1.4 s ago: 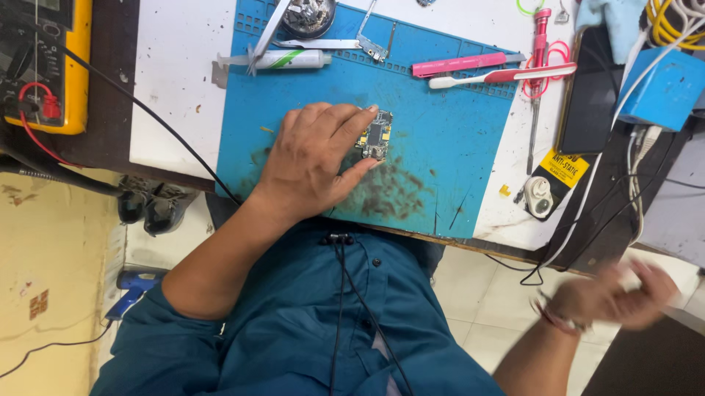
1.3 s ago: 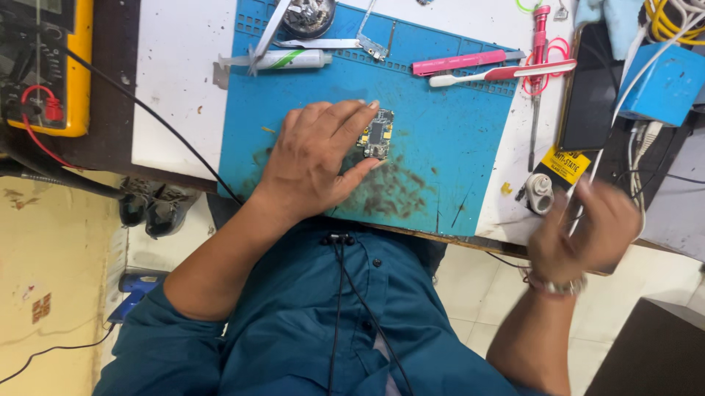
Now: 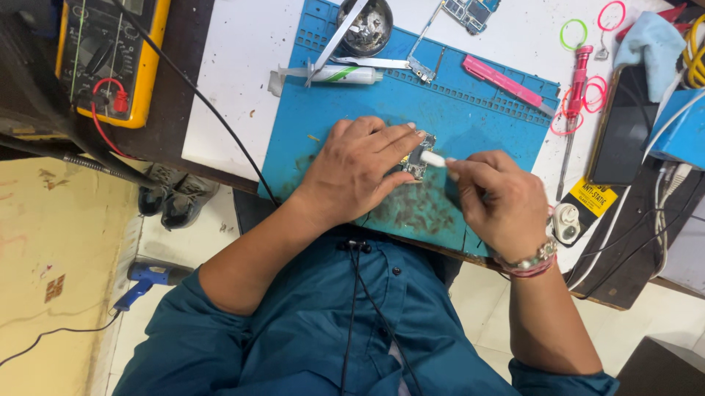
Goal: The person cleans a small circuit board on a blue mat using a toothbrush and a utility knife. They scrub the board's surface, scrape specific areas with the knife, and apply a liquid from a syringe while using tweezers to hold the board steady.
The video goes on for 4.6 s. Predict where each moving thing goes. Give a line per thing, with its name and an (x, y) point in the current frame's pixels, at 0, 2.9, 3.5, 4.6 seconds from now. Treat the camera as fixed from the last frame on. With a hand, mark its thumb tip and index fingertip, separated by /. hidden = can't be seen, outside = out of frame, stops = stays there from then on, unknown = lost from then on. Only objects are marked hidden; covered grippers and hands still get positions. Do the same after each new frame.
white and red toothbrush: (454, 165) (451, 167) (448, 172) (499, 133)
left hand: (411, 182)/(422, 132) (385, 57)/(366, 1) (420, 183)/(438, 123) (424, 190)/(439, 126)
right hand: (461, 184)/(445, 173) (459, 178)/(455, 167) (462, 181)/(455, 174) (594, 139)/(641, 135)

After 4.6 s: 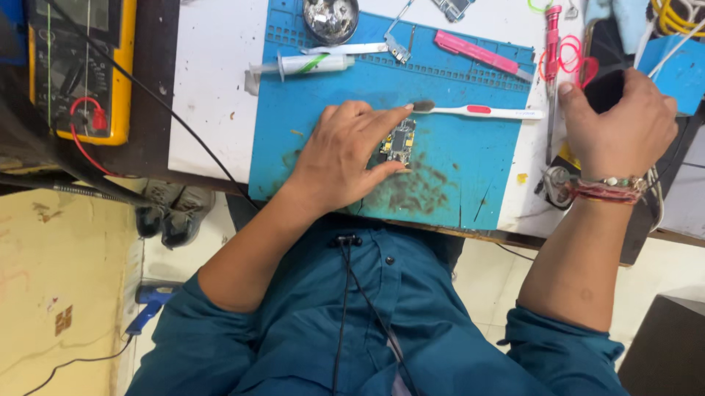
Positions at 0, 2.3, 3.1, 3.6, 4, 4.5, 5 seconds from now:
white and red toothbrush: (477, 110) (477, 110) (470, 100) (462, 132) (465, 134) (422, 157) (420, 162)
left hand: (403, 171)/(408, 104) (406, 172)/(411, 118) (409, 157)/(400, 97) unknown
right hand: (571, 101)/(616, 91) outside (470, 109)/(473, 107) (464, 134)/(461, 119) (468, 135)/(466, 116) (425, 159)/(430, 152) (420, 165)/(426, 161)

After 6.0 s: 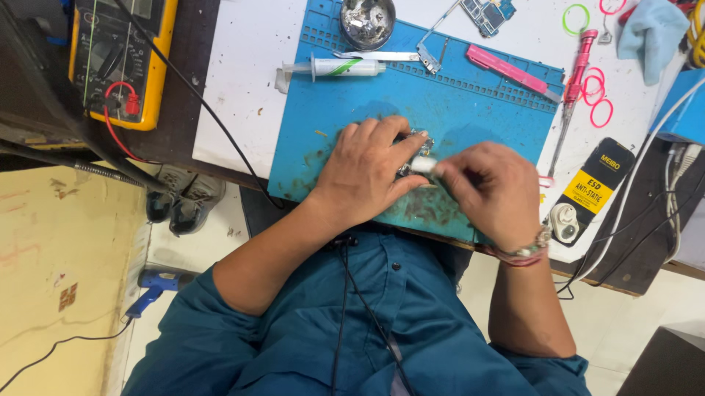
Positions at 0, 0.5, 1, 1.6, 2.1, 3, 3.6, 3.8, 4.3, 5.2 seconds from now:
small circuit board: (416, 155) (416, 160) (414, 160) (416, 156) (413, 161) (421, 150) (422, 146) stops
white and red toothbrush: (436, 166) (444, 152) (445, 152) (435, 170) (442, 152) (508, 119) (522, 129) stops
pink utility knife: (511, 72) (511, 72) (511, 72) (511, 72) (511, 72) (511, 72) (510, 73) (539, 56) (488, 154) (466, 171)
left hand: (423, 186)/(423, 136) (424, 186)/(424, 136) (425, 187)/(424, 135) (423, 187)/(423, 134) (422, 185)/(421, 134) (406, 172)/(433, 121) (403, 176)/(429, 127) (401, 175)/(426, 129) (404, 172)/(425, 126) (411, 173)/(419, 131)
right hand: (441, 170)/(448, 168) (447, 152)/(456, 154) (447, 156)/(458, 156) (439, 175)/(450, 174) (444, 157)/(456, 162) (472, 143)/(484, 133) (528, 88)/(527, 70) (548, 87)/(550, 65) (492, 183)/(487, 166) (435, 173)/(438, 163)

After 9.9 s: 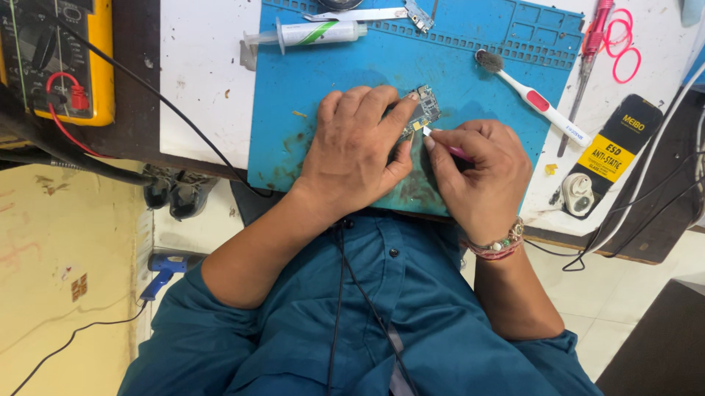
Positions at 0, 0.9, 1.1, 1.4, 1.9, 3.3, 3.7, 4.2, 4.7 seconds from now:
right hand: (433, 142)/(439, 136) (432, 145)/(438, 139) (433, 139)/(437, 132) (437, 133)/(444, 129) (441, 131)/(445, 123) (437, 131)/(440, 123) stops

